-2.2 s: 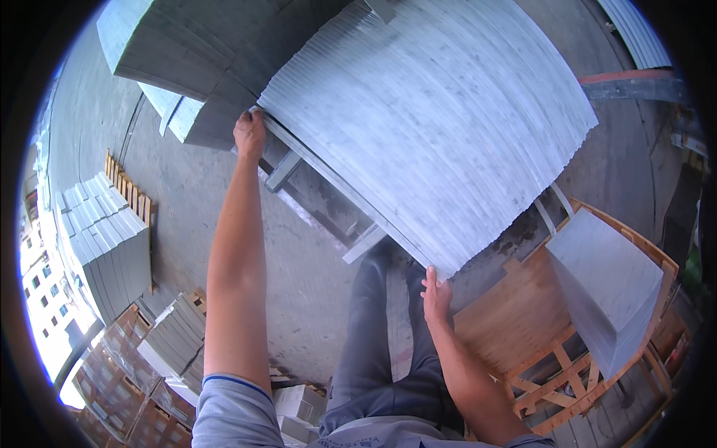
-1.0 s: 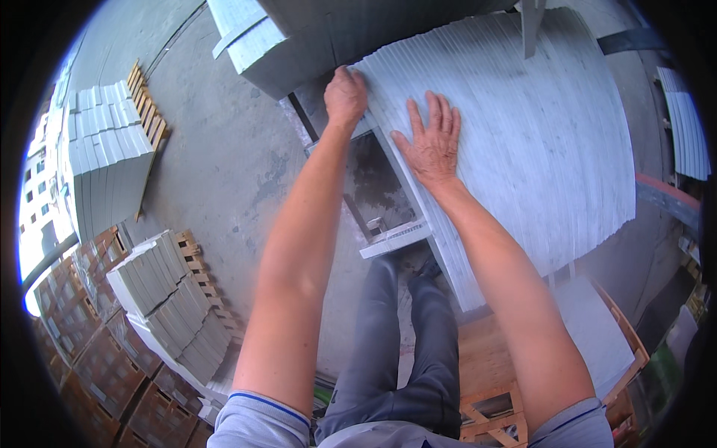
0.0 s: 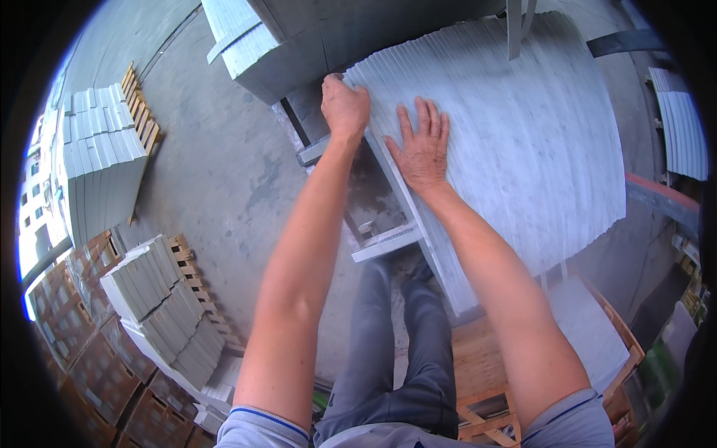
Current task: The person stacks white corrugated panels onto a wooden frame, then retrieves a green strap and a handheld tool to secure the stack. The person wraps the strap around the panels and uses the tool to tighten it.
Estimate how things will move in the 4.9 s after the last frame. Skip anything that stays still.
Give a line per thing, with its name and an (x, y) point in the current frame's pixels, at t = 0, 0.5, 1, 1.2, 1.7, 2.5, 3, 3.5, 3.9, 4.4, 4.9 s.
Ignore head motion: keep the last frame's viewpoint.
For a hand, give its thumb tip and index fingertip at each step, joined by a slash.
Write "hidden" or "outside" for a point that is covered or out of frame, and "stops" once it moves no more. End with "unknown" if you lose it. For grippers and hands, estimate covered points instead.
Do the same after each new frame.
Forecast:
white marble panel: (397, 185) (391, 180) (380, 197) (382, 196) (364, 198) (375, 288) (392, 347) (425, 384) (468, 401) (481, 434) (487, 439)
left hand: (358, 86)/(336, 76) (348, 85)/(348, 90) (331, 90)/(335, 83) (329, 88)/(326, 85) (376, 228)/(372, 228) (353, 280)/(353, 273) (340, 341)/(351, 321) (396, 372)/(410, 352) (487, 394)/(477, 390) (570, 396)/(567, 391) (573, 403)/(581, 397)

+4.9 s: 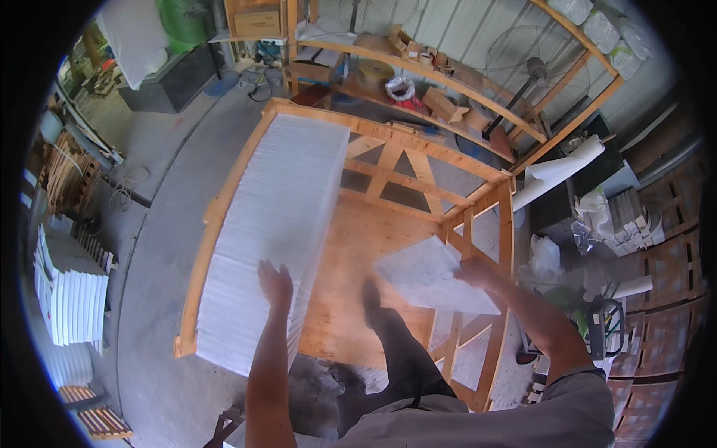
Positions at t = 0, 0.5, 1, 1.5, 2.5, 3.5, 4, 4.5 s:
white marble panel: (431, 278) (407, 222) (390, 200) (401, 190) stops
left hand: (281, 265)/(266, 261) (284, 242)/(265, 235) (286, 240)/(265, 234) (286, 239)/(266, 231) (291, 269)/(276, 258) (298, 386)/(296, 383) (299, 394)/(296, 395) (350, 417)/(350, 416)
right hand: (459, 278)/(465, 276) (432, 215)/(434, 218) (409, 190)/(412, 192) (408, 215)/(412, 205) (415, 354)/(416, 353) (398, 440)/(397, 442) (419, 446)/(420, 445) (467, 445)/(465, 445)

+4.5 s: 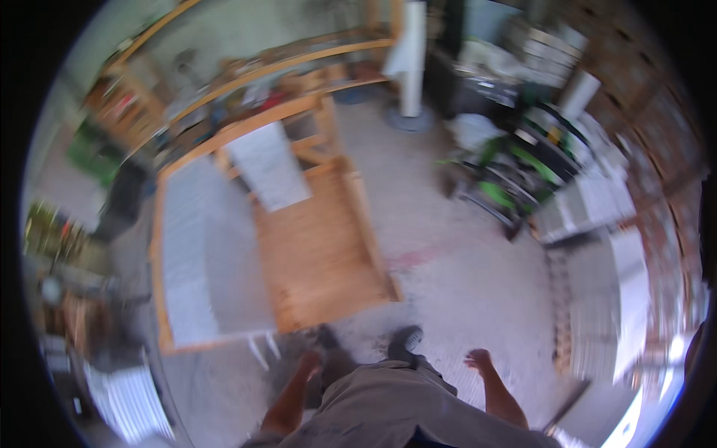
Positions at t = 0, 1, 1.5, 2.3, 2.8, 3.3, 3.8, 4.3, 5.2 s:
black strapping cart with tools: (518, 170) (518, 170) (518, 170) (518, 166) (520, 171) (518, 163) (522, 176) (518, 197) (534, 252)
left hand: (317, 363)/(317, 362) (387, 341)/(385, 348) (423, 304)/(423, 310) (423, 214)/(419, 217) (457, 163)/(454, 166) (435, 197)/(433, 203) (450, 281)/(449, 289) (460, 325)/(459, 329) (454, 366)/(454, 369)
right hand: (468, 353)/(467, 353) (530, 241)/(528, 238) (565, 129)/(566, 124) (547, 126)/(552, 127) (557, 138)/(561, 135) (551, 130)/(555, 133) (543, 133)/(547, 133) (539, 181)/(546, 181) (591, 260)/(589, 253)

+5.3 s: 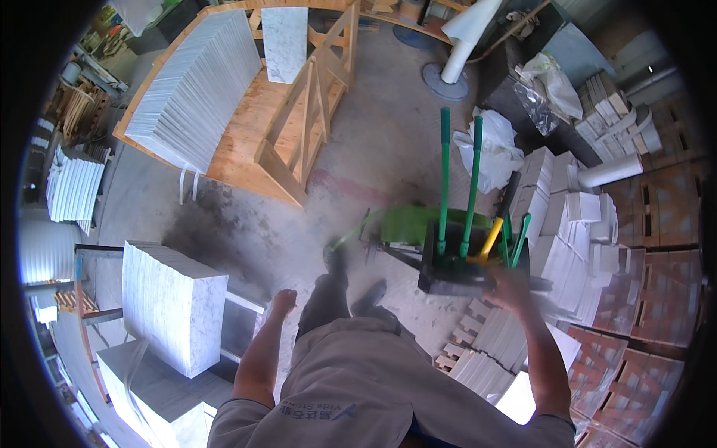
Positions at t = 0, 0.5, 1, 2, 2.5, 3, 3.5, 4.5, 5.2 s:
black strapping cart with tools: (443, 252) (441, 226) (438, 223) (443, 227) (436, 227) (427, 213) stops
green plastic strap: (350, 235) (350, 235) (376, 225) (362, 232) (275, 297) (269, 295) (159, 242) (82, 194) (67, 169)
left hand: (293, 293)/(294, 299) (318, 270)/(317, 270) (356, 228)/(356, 219) (340, 247)/(335, 250) (310, 280)/(309, 282) (224, 312)/(220, 309) (89, 277)/(82, 275) (65, 197)/(73, 184) (62, 174)/(66, 168)
right hand: (486, 290)/(490, 279) (489, 215)/(490, 231) (495, 231)/(508, 247) (504, 229)/(501, 237) (496, 216)/(496, 221) (293, 284)/(286, 268) (207, 259)/(223, 260) (166, 181)/(174, 180) (68, 175)/(75, 177)

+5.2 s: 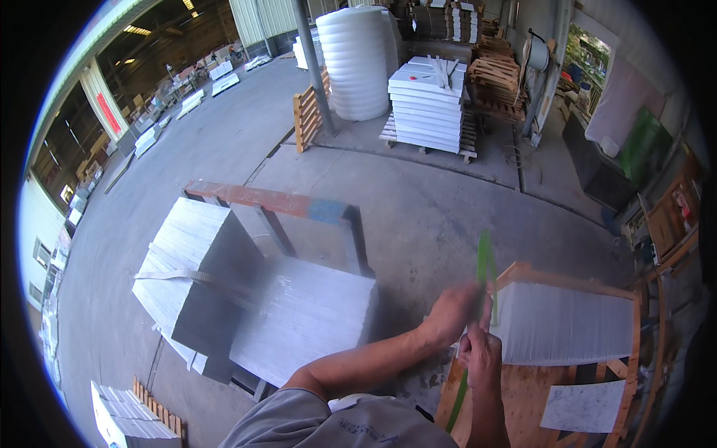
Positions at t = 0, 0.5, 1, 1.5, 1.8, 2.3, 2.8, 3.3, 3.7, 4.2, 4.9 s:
green plastic strap: (486, 274) (448, 305) (561, 360) (514, 361) (515, 295) (526, 301) (472, 294) (500, 291) (514, 292) (534, 303) (503, 235)
left hand: (480, 285)/(490, 292) (465, 246)/(470, 256) (482, 392)/(479, 391) (540, 314)/(544, 326) (525, 313)/(523, 326) (497, 328)/(502, 334) (491, 266)/(491, 269) (494, 291)/(485, 305) (501, 304)/(498, 313) (512, 307)/(506, 318) (502, 161)/(506, 166)
right hand: (476, 322)/(467, 349) (443, 372)/(439, 372) (551, 379)/(542, 368) (495, 392)/(483, 399) (496, 394)/(485, 394) (514, 338)/(506, 343) (493, 303)/(493, 302) (509, 284)/(505, 286) (520, 285)/(512, 295) (550, 291)/(537, 299) (489, 332)/(491, 333)

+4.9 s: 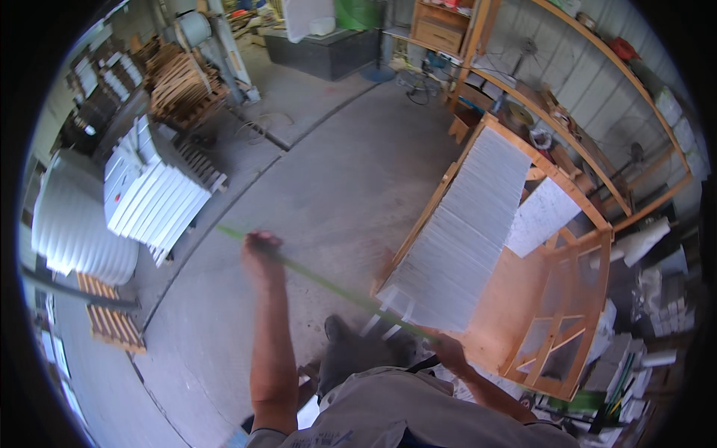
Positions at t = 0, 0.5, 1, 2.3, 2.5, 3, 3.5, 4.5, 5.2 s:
green plastic strap: (342, 293) (315, 299) (353, 317) (323, 286) (323, 289) (321, 295) (311, 277) (350, 137) (440, 114)
left hand: (248, 235)/(257, 235) (206, 210)/(207, 213) (315, 246)/(322, 253) (314, 142)/(305, 152) (316, 126)/(308, 134) (285, 113)/(281, 118) (314, 144)/(321, 153) (274, 61)/(273, 64) (362, 59)/(363, 59)
right hand: (432, 344)/(433, 338) (404, 361)/(408, 361) (387, 367)/(391, 369) (335, 370)/(332, 374) (342, 398)/(341, 400) (372, 396)/(371, 401) (361, 304)/(361, 319) (435, 217)/(437, 225) (434, 129)/(434, 138)

